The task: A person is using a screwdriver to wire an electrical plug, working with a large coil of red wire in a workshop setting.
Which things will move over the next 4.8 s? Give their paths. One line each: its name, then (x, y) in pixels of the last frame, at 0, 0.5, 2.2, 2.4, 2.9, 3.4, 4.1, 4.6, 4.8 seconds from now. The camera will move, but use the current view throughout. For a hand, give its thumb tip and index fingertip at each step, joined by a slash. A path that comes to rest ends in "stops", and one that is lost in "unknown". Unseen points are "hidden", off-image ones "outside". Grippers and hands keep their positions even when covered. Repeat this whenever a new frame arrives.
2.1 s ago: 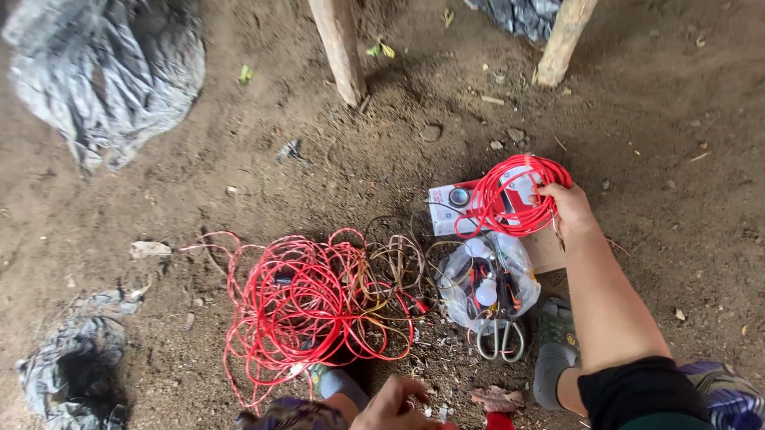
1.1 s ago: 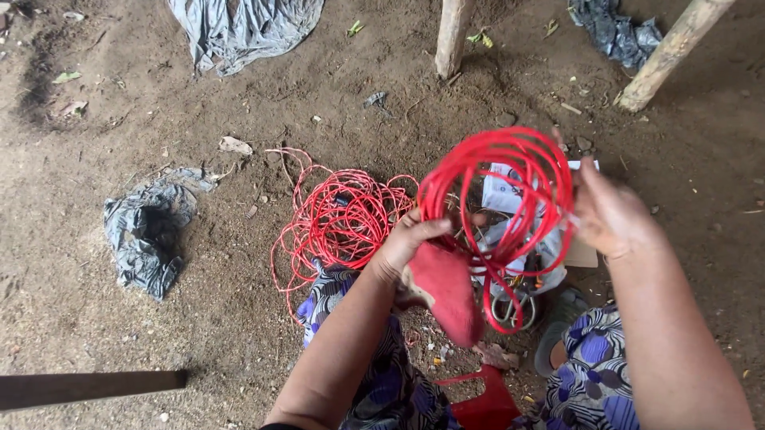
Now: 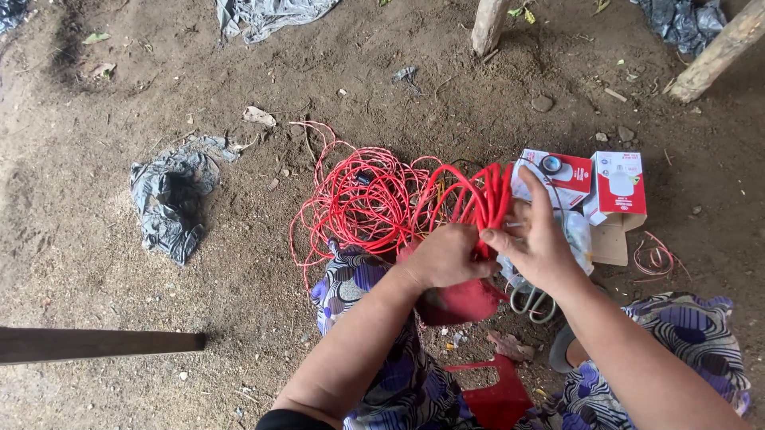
coil of thick red cable: (478, 203) (500, 199) (562, 253) (575, 251) (481, 200) (425, 185) (404, 200) (396, 197) (406, 187)
red teddy-bear print cloth: (454, 296) (407, 245) (316, 202) (304, 207) (316, 218) (321, 213) (301, 212) (315, 219) (323, 219)
left hand: (494, 272)/(475, 256) (470, 229)/(468, 223) (270, 177)/(274, 172) (232, 187)/(236, 179) (262, 182)/(259, 179) (273, 173)/(268, 174) (240, 186)/(238, 183) (264, 179)/(266, 174) (274, 176)/(278, 167)
right hand: (484, 235)/(521, 173) (536, 185)/(554, 163) (589, 248)/(578, 199) (584, 251)/(585, 221) (522, 198)/(514, 171) (449, 187)/(442, 178) (448, 169)/(441, 168) (468, 168)/(463, 162) (452, 167)/(445, 170)

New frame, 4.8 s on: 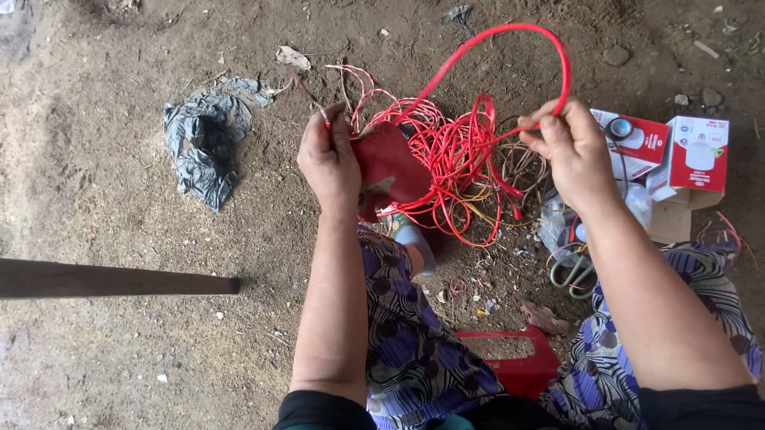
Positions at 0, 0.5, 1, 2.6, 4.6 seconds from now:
coil of thick red cable: (490, 137) (489, 155) (451, 137) (504, 217) hidden
red teddy-bear print cloth: (386, 170) (403, 180) (436, 207) (501, 293) (371, 189)
left hand: (336, 115)/(340, 105) (415, 147)/(400, 120) (430, 148)/(431, 151) (515, 232)/(506, 236) (385, 143)/(378, 131)
right hand: (551, 115)/(540, 119) (550, 121)/(532, 129) (458, 187)/(480, 158) (510, 239)/(506, 214) unknown

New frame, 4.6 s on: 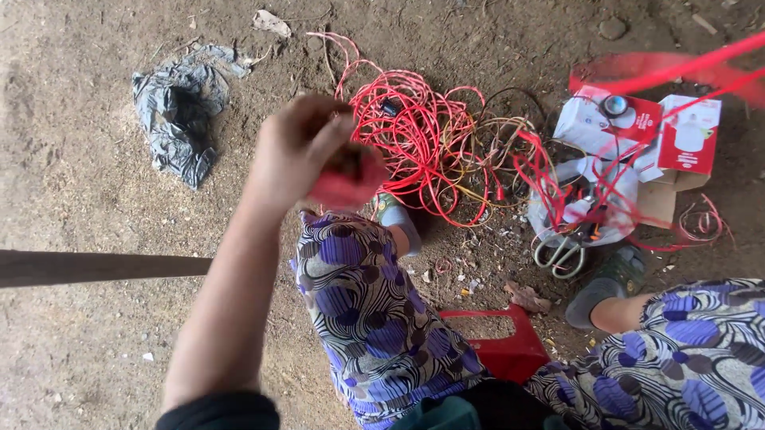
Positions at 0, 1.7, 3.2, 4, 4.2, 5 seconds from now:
coil of thick red cable: hidden (565, 223) (558, 205) (555, 220) (578, 229) (578, 229)
red teddy-bear print cloth: (349, 176) (390, 329) stops
white two-pin plug with red cord: hidden hidden (385, 175) (347, 151) (392, 192) (407, 142)
left hand: (359, 130)/(353, 115) (375, 180)/(392, 153) (387, 177)/(401, 173) (380, 103)/(386, 119) (447, 135)/(456, 167) (302, 103)/(323, 124)

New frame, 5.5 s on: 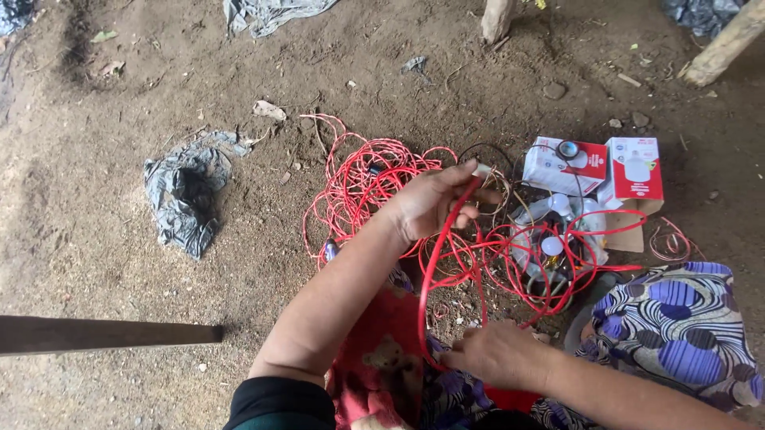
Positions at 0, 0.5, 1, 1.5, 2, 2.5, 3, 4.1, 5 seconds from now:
white two-pin plug with red cord: (482, 173) (516, 150) (473, 127) (484, 142) (503, 166) (543, 217) (532, 205) (482, 168) (453, 160)
left hand: (472, 165)/(473, 178) (494, 177)/(514, 182) (481, 169)/(490, 149) (479, 171)/(488, 161) (499, 182)/(509, 190) (540, 235)/(552, 231) (531, 225)/(541, 219) (489, 187)/(492, 175) (460, 179)/(465, 171)
right hand: (473, 360)/(453, 358) (552, 232)/(544, 219) (650, 197)/(632, 195) (655, 186)/(654, 174) (570, 208)/(568, 211) (565, 206)/(572, 207) (561, 211)/(566, 204) (753, 189)/(739, 189) (702, 195)/(689, 199)

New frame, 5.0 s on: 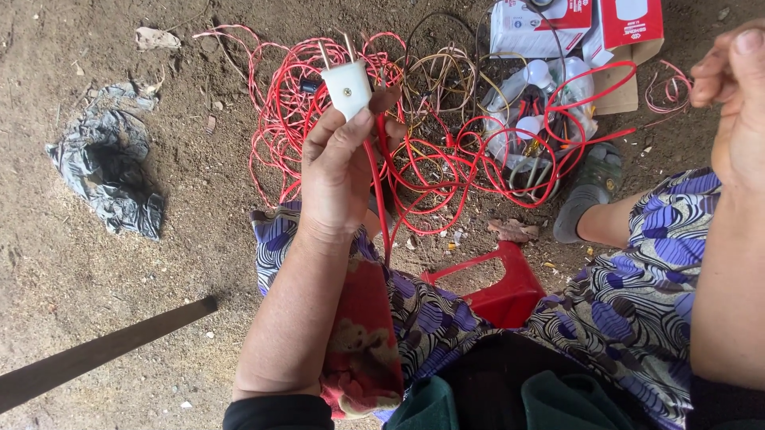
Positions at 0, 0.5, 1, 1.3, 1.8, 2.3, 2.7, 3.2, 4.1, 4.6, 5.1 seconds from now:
white two-pin plug with red cord: (347, 90) (350, 91) (350, 93) (346, 93) (286, 109) (379, 85) (400, 59) (394, 52) (383, 51) (402, 66) (395, 78)
orange and black screwdriver: hidden hidden hidden hidden hidden hidden hidden (558, 114) outside (579, 115) (554, 161)
left hand: (365, 120)/(371, 101) (369, 121)/(374, 98) (367, 120)/(375, 100) (362, 119)/(367, 106) (307, 134)/(311, 119) (390, 101)/(401, 90) (414, 69)/(424, 73) (411, 59)/(421, 68) (406, 73)/(406, 62) (418, 89)/(415, 68) (409, 102)/(411, 80)
right hand: (744, 38)/(719, 46) (754, 35)/(730, 40) (737, 34)/(714, 42) (724, 38)/(704, 43) (606, 89)/(603, 82) (574, 109)/(568, 106) (566, 99)/(569, 107) (555, 117)/(576, 108) outside (622, 143)/(647, 97) (590, 195)/(633, 147)

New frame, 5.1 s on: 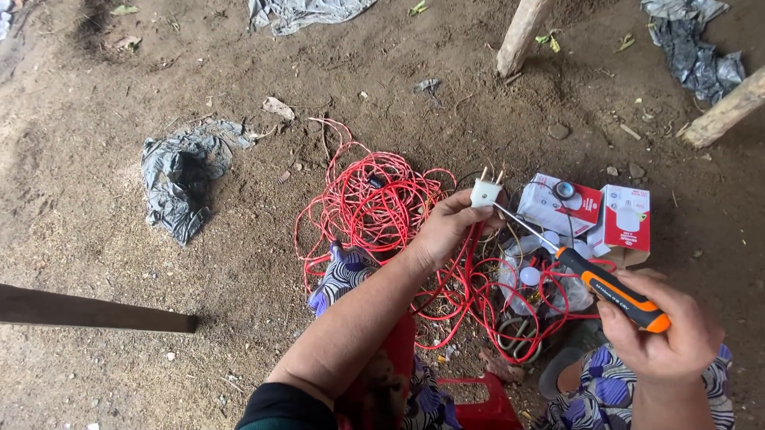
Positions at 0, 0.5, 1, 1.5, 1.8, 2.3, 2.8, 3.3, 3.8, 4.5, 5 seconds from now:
orange and black screwdriver: (586, 272) (578, 272) (575, 272) (550, 267) (561, 265) stops
left hand: (490, 210)/(494, 199) (491, 216)/(494, 203) (491, 217)/(494, 202) (484, 216)/(481, 201) (484, 217)/(485, 207) (484, 217)/(485, 207) (482, 215)/(484, 206) (489, 217)/(492, 211) (484, 211)/(486, 210) (479, 212)/(476, 212) (482, 211)/(482, 218)
right hand: (605, 301)/(636, 278) (596, 302)/(626, 277) (590, 301)/(618, 278) (563, 300)/(575, 272) (570, 294)/(595, 266) (570, 289)/(602, 269) (567, 290)/(603, 268) (582, 291)/(607, 274) (583, 295)/(592, 275) (582, 292)/(584, 266) (572, 288)/(597, 252)

